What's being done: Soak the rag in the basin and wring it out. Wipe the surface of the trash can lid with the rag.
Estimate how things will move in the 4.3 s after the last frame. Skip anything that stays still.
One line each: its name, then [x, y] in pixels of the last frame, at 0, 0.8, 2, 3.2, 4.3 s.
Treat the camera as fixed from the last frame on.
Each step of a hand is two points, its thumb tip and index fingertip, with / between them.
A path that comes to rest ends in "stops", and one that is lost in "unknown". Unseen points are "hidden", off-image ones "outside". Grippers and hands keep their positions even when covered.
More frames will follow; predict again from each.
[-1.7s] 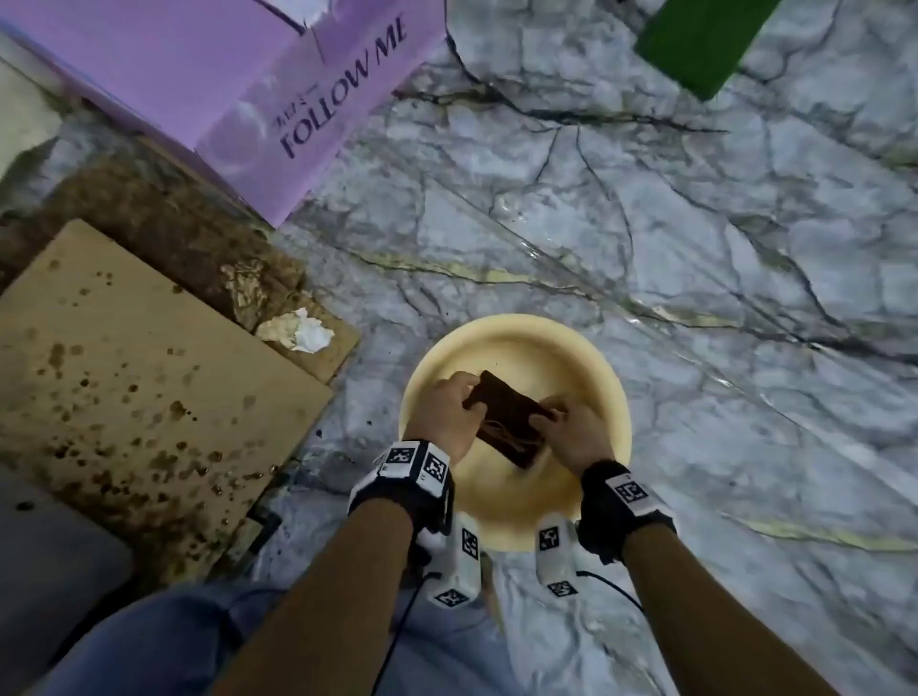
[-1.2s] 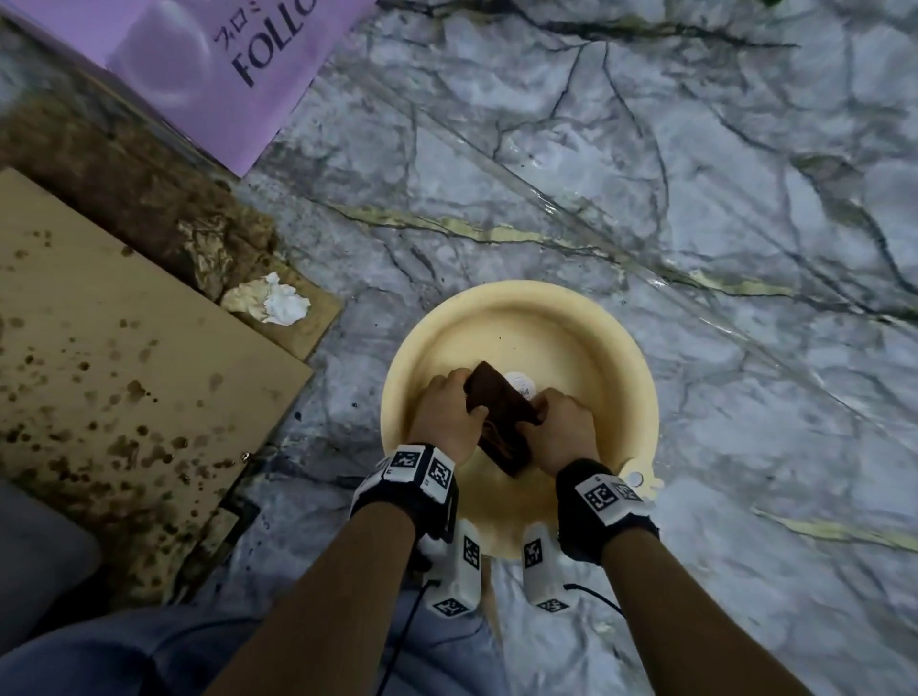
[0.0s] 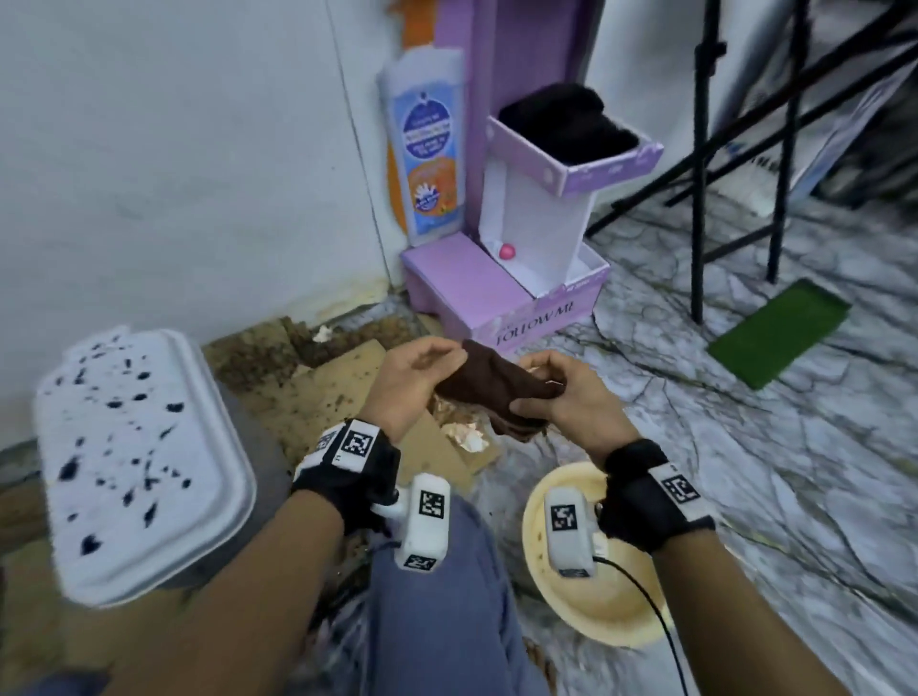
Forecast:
dark brown rag: [495, 386] [123, 507] [137, 466] [137, 407] [143, 438]
left hand: [460, 354]/[464, 356] [71, 448]/[86, 437] [46, 483]/[32, 463] [49, 492]/[43, 471] [47, 489]/[40, 467]
right hand: [511, 408]/[515, 379] [111, 534]/[146, 482] [116, 514]/[120, 454] [123, 438]/[117, 390] [132, 470]/[117, 418]

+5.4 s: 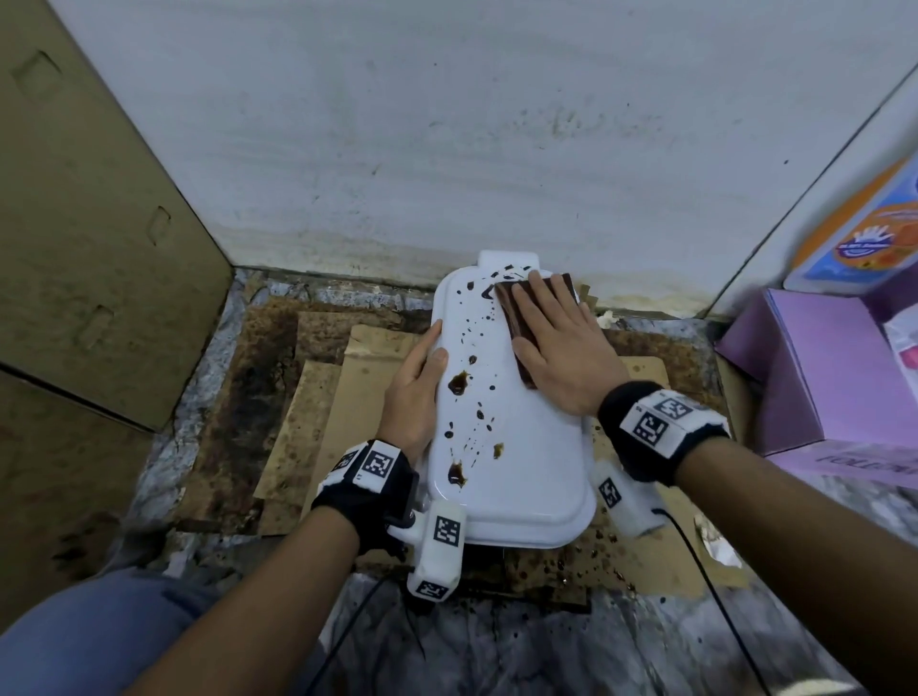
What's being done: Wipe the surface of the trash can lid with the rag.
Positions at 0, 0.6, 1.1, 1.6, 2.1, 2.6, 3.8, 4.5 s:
dark brown rag: [532, 313] [537, 371] [526, 294] [518, 286] [519, 312] [505, 273] [508, 349] [479, 477]
left hand: [450, 344]/[448, 319] [446, 350]/[448, 326] [442, 350]/[444, 330] [447, 349]/[446, 329] [441, 351]/[441, 326] [439, 349]/[441, 328] [443, 351]/[442, 327] [423, 454]/[425, 406]
right hand: [517, 336]/[519, 282] [516, 399]/[518, 337] [513, 322]/[512, 269] [509, 310]/[506, 260] [509, 341]/[500, 288] [497, 296]/[489, 246] [498, 391]/[485, 329] [473, 533]/[451, 463]

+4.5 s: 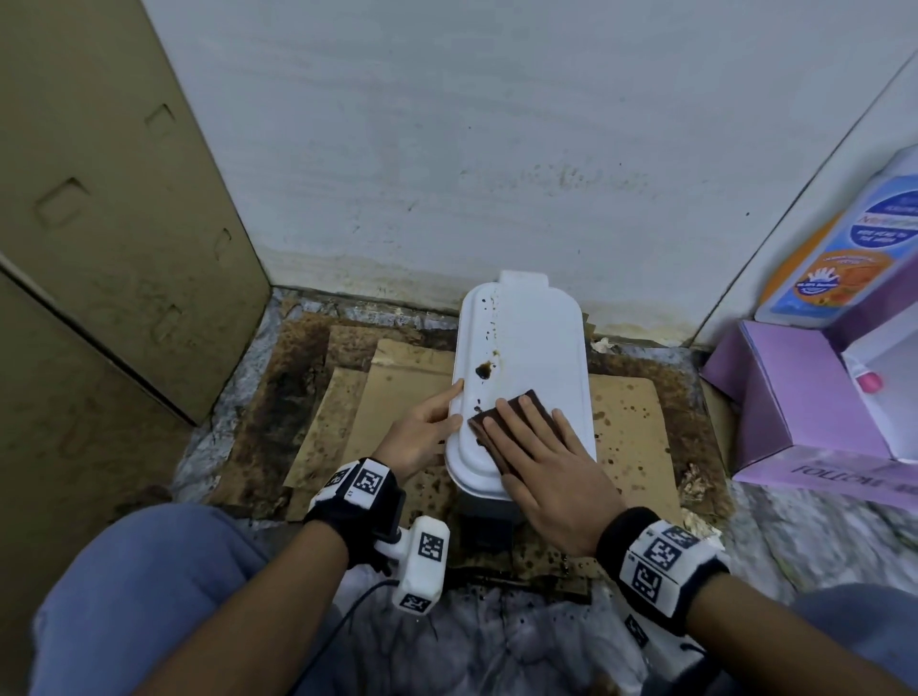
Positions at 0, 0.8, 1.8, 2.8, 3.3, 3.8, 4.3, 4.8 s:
dark brown rag: [509, 426] [486, 412] [483, 364] [491, 311] [504, 285] [503, 300] [484, 321] [482, 306]
left hand: [460, 417]/[461, 383] [456, 425]/[458, 385] [454, 426]/[451, 389] [462, 367]/[457, 337] [462, 368]/[465, 340] stops
right hand: [504, 469]/[487, 416] [477, 448]/[462, 399] [471, 388]/[464, 347] [490, 334]/[475, 299] [496, 298]/[489, 266] [501, 321]/[488, 287] [483, 342]/[463, 317] [474, 334]/[453, 313]

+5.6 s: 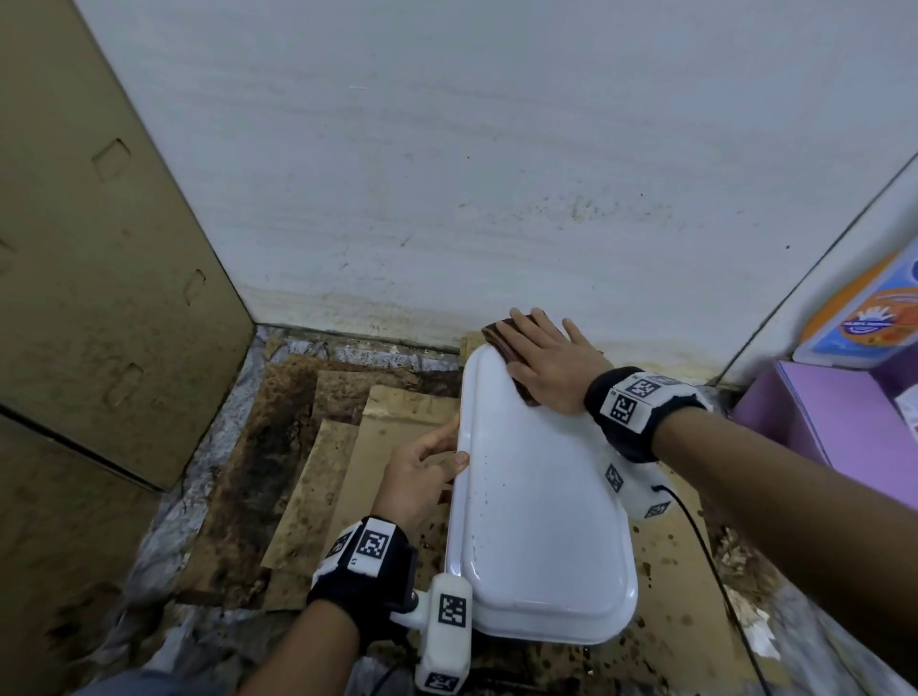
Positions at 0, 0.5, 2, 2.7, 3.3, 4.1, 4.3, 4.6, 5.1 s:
dark brown rag: [512, 346] [496, 428] [497, 478] [495, 506] [492, 488] [497, 480] [496, 431] [491, 417] [513, 346]
left hand: [463, 459]/[458, 419] [464, 461]/[467, 436] [450, 538]/[457, 498] [454, 532]/[459, 501] [452, 526]/[462, 505] [459, 461]/[477, 471] [465, 449]/[471, 461] [461, 445]/[468, 457] [466, 436]/[470, 441]
right hand: [512, 362]/[500, 321] [498, 462]/[470, 415] [475, 501]/[474, 441] [473, 549]/[464, 472] [469, 522]/[463, 458] [477, 516]/[470, 444] [476, 458]/[473, 400] [474, 454]/[466, 398] [496, 362]/[496, 324]

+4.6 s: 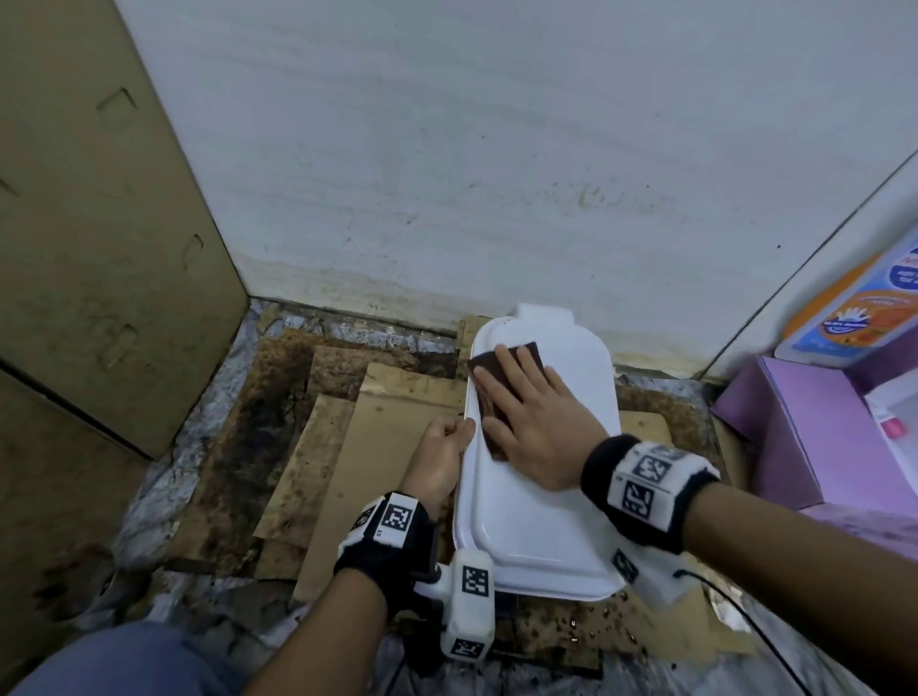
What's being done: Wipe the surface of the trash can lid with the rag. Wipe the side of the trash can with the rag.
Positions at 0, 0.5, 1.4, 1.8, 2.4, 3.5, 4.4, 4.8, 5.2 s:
dark brown rag: [505, 385] [524, 322] [524, 323] [521, 332] [501, 451] [568, 508] [471, 478] [462, 484] [462, 481]
white lidded trash can: [539, 459] [539, 459] [539, 459] [539, 459] [539, 459] [487, 457] [438, 450] stops
left hand: [470, 414]/[475, 427] [475, 406]/[477, 411] [475, 409]/[479, 413] [473, 407]/[476, 411] [446, 415]/[470, 414] [456, 447]/[430, 413] [427, 453]/[376, 399] [411, 444]/[368, 394] [416, 440]/[379, 388]
right hand: [490, 417]/[479, 367] [508, 336]/[507, 300] [513, 343]/[506, 303] [514, 355]/[495, 317] [497, 519]/[473, 474] [572, 511]/[569, 461] [461, 503]/[476, 459] [445, 508]/[450, 459] [453, 508]/[462, 458]

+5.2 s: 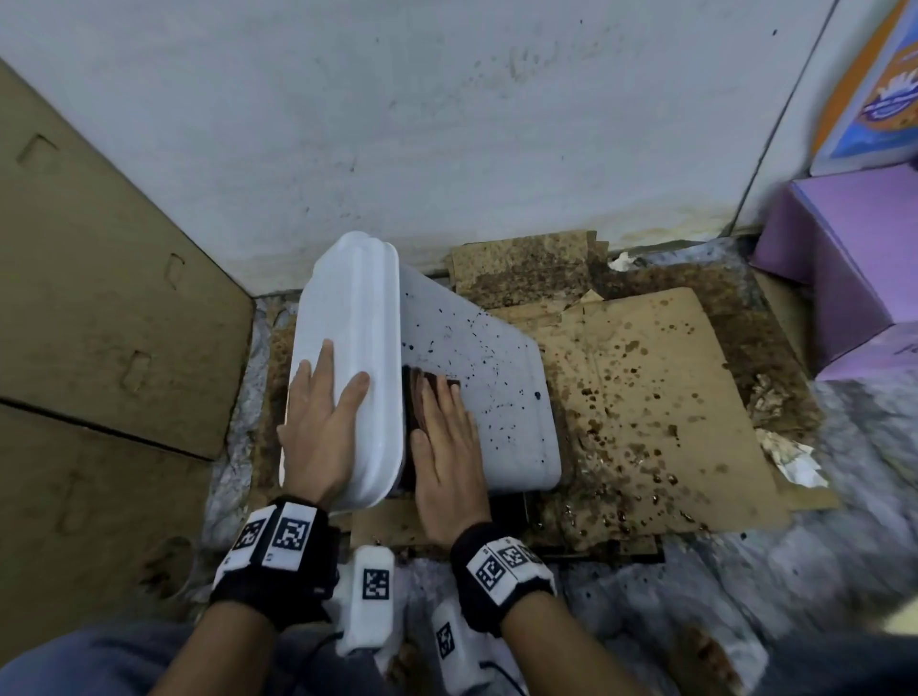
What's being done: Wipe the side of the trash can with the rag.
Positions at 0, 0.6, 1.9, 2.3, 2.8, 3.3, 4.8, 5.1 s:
dark brown rag: [427, 402] [418, 407] [506, 415] [413, 420] [508, 414] [520, 416] [424, 362] [415, 371]
left hand: [359, 373]/[323, 336] [354, 367]/[325, 345] [341, 359]/[315, 331] [344, 360]/[317, 333] [334, 364]/[311, 337] stops
right hand: [422, 430]/[425, 381] [401, 435]/[399, 382] [489, 431]/[500, 398] [396, 450]/[396, 398] [492, 430]/[504, 399] [513, 431]/[524, 402] [414, 388]/[419, 344] [403, 398]/[404, 351]

